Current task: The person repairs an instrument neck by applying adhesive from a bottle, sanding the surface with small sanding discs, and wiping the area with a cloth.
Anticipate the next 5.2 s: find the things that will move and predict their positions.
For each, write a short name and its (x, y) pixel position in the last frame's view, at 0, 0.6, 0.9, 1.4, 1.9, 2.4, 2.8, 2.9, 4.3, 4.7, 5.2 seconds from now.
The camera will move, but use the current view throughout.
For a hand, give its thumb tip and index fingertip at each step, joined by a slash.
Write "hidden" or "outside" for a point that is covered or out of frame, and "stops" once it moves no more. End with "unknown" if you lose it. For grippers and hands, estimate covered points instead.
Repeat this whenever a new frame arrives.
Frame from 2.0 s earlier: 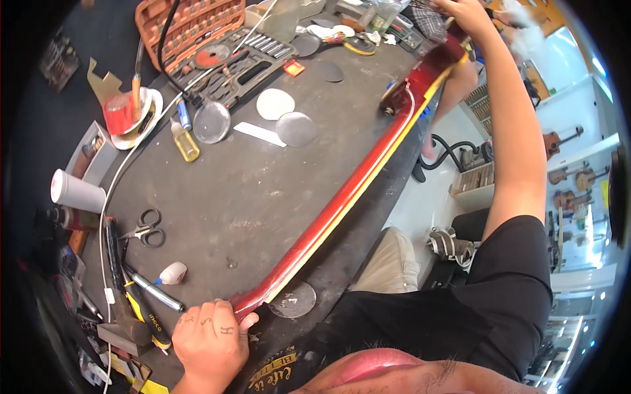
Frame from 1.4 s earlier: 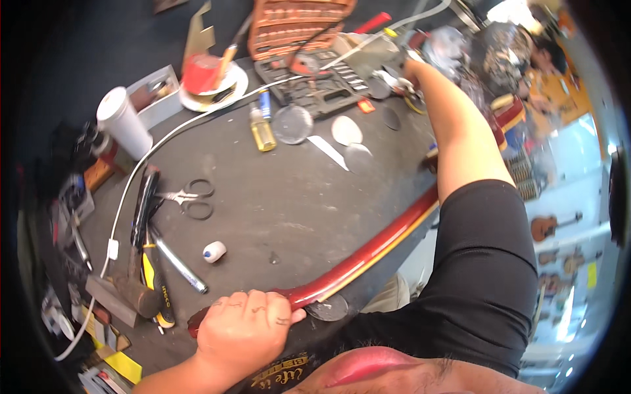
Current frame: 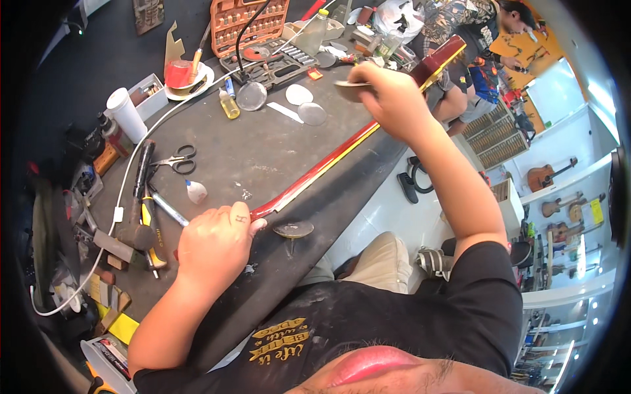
red guitar with cream binding: (345, 148) (357, 153) (353, 155) (343, 156) (350, 145) (348, 149) (340, 154) (339, 154) (331, 158) (328, 163) (325, 163)
yellow sanding pad with metal shank: (293, 230) (293, 230) (293, 230) (293, 230) (293, 230) (293, 230) (288, 226) (289, 226) (282, 225) (325, 209) (323, 206)
dark sanding disc with grey backing: hidden hidden hidden hidden (368, 42) (325, 203) (320, 208) (320, 208) (320, 208) (320, 208) hidden
tan sanding disc: (353, 90) (335, 37) (338, 47) hidden hidden hidden hidden hidden hidden hidden hidden
left hand: (259, 224)/(237, 224) (266, 236)/(238, 241) (265, 242)/(236, 244) (265, 239)/(237, 245) (258, 224)/(235, 225) (254, 207)/(226, 207) (252, 208)/(227, 207) stops
right hand: (360, 93)/(360, 84) (334, 46)/(337, 40) (322, 62)/(321, 53) (330, 53)/(329, 44) (374, 35)/(367, 32) (333, 185)/(338, 180) (318, 235)/(302, 232) (326, 230)/(309, 228) (304, 251)/(287, 248) (334, 209)/(332, 208) (332, 198)/(331, 194)

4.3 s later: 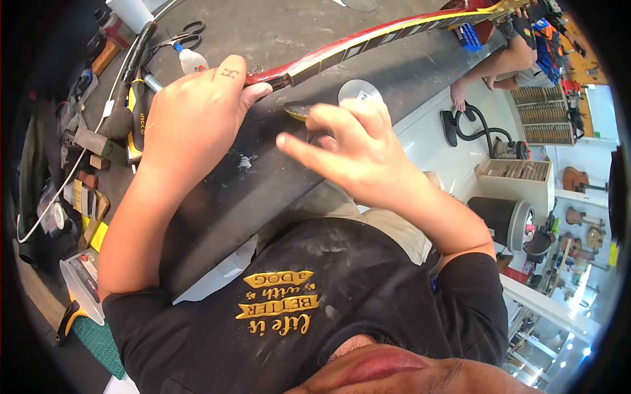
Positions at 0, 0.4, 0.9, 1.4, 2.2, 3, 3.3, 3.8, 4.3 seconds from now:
red guitar with cream binding: (380, 34) (374, 38) (371, 37) (370, 37) (388, 19) (388, 13) (379, 22) (371, 25) (376, 23)
yellow sanding pad with metal shank: (301, 112) (362, 101) (360, 100) (359, 104) (331, 69) (333, 50) (318, 79) (310, 86) (312, 75)
left hand: (263, 88)/(229, 84) (263, 90)/(229, 86) (261, 90)/(229, 86) (262, 93)/(228, 87) (265, 98)/(238, 86) stops
right hand: (325, 153)/(302, 143) (373, 105)/(371, 103) (372, 94)/(372, 88) (369, 97)/(370, 92) (348, 44)/(348, 36) (335, 36)/(329, 39) (328, 35)/(327, 43) (314, 43)/(317, 48) (314, 63)/(321, 55)

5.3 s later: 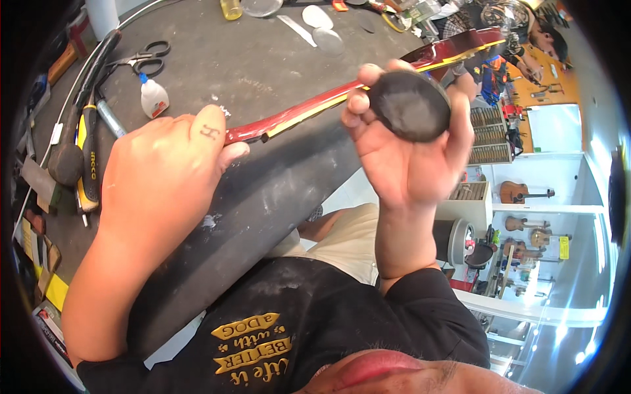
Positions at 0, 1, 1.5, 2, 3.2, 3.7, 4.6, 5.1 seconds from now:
red guitar with cream binding: (345, 94) (367, 86) (356, 88) (360, 86) (368, 82) (370, 82) (376, 83) (364, 87)
yellow sanding pad with metal shank: (409, 104) (293, 129) (291, 142) (293, 137) (301, 118) (300, 121) (310, 120) (299, 136)
right hand: (461, 111)/(397, 70) (306, 95)/(297, 95) (297, 92)/(298, 105) (299, 98)/(298, 107) (295, 102)/(296, 106) (296, 104)/(298, 111) (307, 104)/(309, 110) (304, 110)/(303, 112)

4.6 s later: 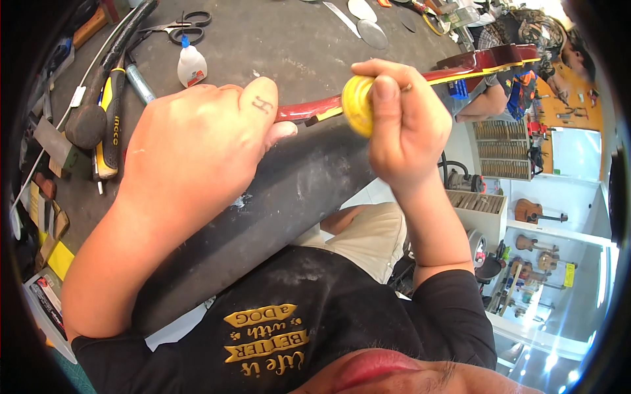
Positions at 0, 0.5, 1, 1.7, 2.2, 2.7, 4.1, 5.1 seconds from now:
red guitar with cream binding: (429, 78) (417, 80) (409, 84) (411, 83) (406, 84) (405, 85) (379, 89) (390, 84)
yellow sanding pad with metal shank: (360, 105) (347, 121) (342, 132) (350, 125) (342, 132) (333, 134) (416, 96) (316, 181)
right hand: (359, 88)/(359, 95) (356, 94)/(353, 97) (369, 95)/(361, 90) (371, 96)/(361, 95) (360, 106)/(355, 108) (358, 94)/(342, 82) (446, 73)/(413, 78) (513, 45)/(510, 37)

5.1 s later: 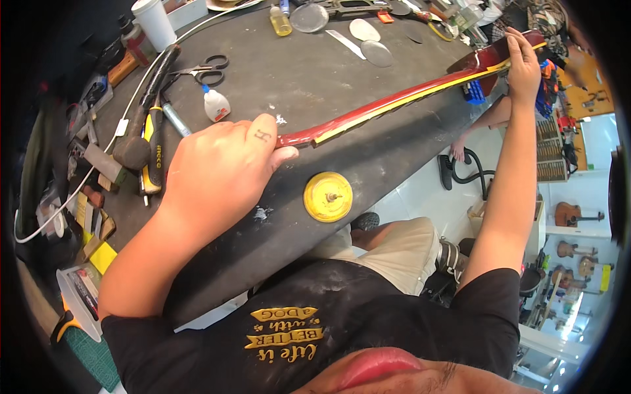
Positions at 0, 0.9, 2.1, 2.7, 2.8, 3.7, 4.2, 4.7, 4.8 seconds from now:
red guitar with cream binding: (394, 101) (378, 102) hidden (382, 109) stops
small white glue bottle with blue tip: (216, 104) (221, 61) (227, 114) (236, 114) (236, 114) (234, 113) (228, 114) stops
left hand: (284, 156)/(255, 143) (214, 75)/(230, 51) (219, 120)/(236, 95) (229, 118)/(244, 94) (231, 118)/(245, 95) (226, 117)/(242, 95) (217, 118)/(238, 97) stops
right hand: (515, 37)/(511, 30) (502, 29)/(504, 27) unknown

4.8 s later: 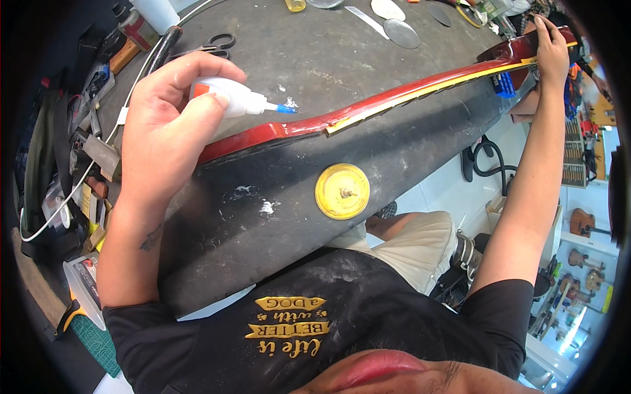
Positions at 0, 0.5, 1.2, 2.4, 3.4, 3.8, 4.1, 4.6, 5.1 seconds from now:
red guitar with cream binding: (407, 92) (408, 92) (414, 89) hidden (417, 92) (409, 92) (404, 97) (431, 81) (412, 89)
yellow sanding pad with metal shank: (342, 191) (342, 191) (342, 191) (342, 191) (342, 191) (342, 191) (343, 191) (384, 133) (354, 158)
small white glue bottle with blue tip: (228, 98) (183, 54) (214, 81) stops
left hand: (217, 101)/(240, 78) (184, 68)/(194, 37) (212, 107)/(200, 64) unknown
right hand: (539, 20)/(539, 15) (538, 17)/(536, 13) (541, 22)/(540, 18) (360, 167)/(352, 99) (344, 177)/(343, 110) (364, 194)/(358, 159) (356, 200)/(354, 176) (401, 121)/(405, 116) (378, 112)/(381, 114)

